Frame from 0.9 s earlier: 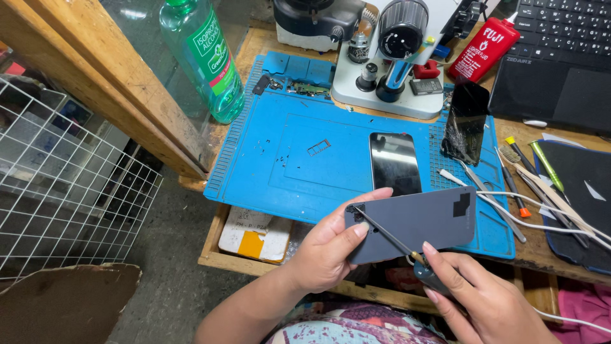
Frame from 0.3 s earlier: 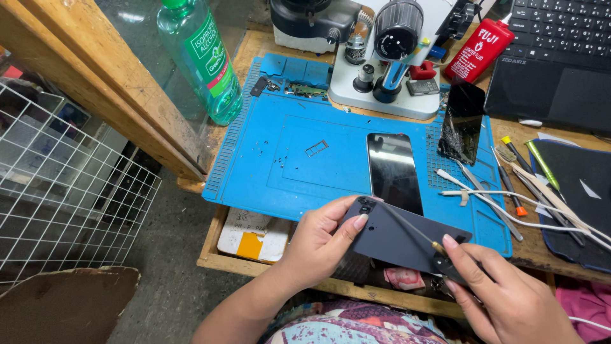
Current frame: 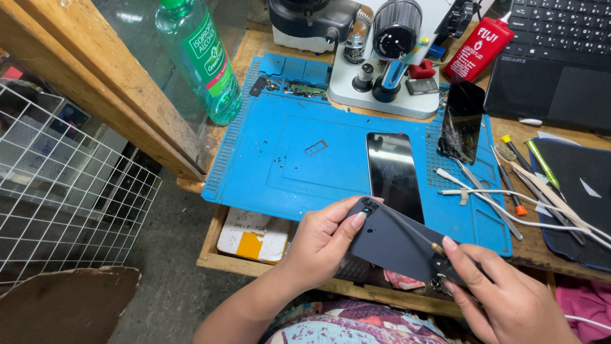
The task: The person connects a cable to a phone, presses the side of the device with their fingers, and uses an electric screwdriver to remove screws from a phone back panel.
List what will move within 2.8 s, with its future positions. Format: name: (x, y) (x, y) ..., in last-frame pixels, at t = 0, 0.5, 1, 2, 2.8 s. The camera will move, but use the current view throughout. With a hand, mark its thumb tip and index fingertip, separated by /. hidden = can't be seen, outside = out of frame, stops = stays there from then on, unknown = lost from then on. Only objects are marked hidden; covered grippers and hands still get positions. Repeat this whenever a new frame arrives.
dark gray phone back panel: (393, 243) (385, 248) (370, 275) (390, 246) (351, 262)
dark electric screwdriver with long metal shaft: (446, 265) (443, 266) (460, 263) (444, 269) (474, 263)
left hand: (361, 217)/(378, 202) (361, 217)/(376, 207) (355, 227)/(368, 221) (370, 238)/(384, 204) (360, 220)/(381, 221)
right hand: (452, 290)/(448, 240) (450, 291)/(444, 242) (462, 296)/(448, 250) (443, 293)/(445, 242) (474, 295)/(458, 251)

